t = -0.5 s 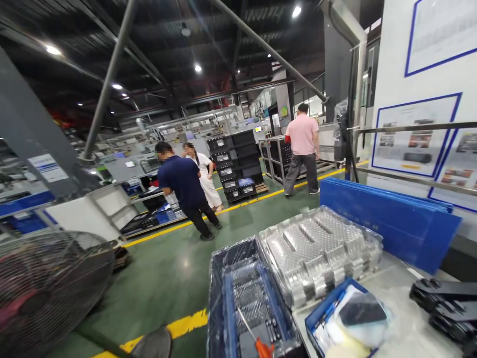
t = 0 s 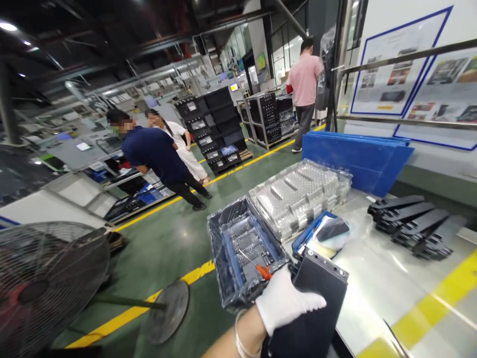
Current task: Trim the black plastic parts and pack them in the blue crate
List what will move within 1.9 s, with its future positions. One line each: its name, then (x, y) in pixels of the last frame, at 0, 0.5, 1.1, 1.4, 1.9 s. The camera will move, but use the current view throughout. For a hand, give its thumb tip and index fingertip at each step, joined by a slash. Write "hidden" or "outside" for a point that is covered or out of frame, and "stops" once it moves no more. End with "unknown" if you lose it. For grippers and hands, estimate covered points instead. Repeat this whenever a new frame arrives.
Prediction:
black plastic box-shaped housing: (309, 310) (293, 304) (301, 319) (300, 311) (292, 293)
slim metal trimming knife: (397, 339) (393, 344) (391, 327) outside outside
left hand: (326, 302)/(318, 277) (282, 265)/(307, 277) (288, 272)/(315, 279) (280, 268)/(303, 286) (266, 259)/(287, 261)

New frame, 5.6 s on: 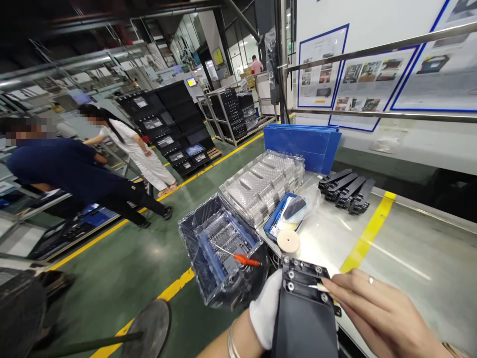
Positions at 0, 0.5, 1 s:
slim metal trimming knife: (329, 289) (309, 274) (332, 265)
right hand: (344, 302)/(322, 286) (327, 300)/(312, 278) (346, 291)/(331, 269)

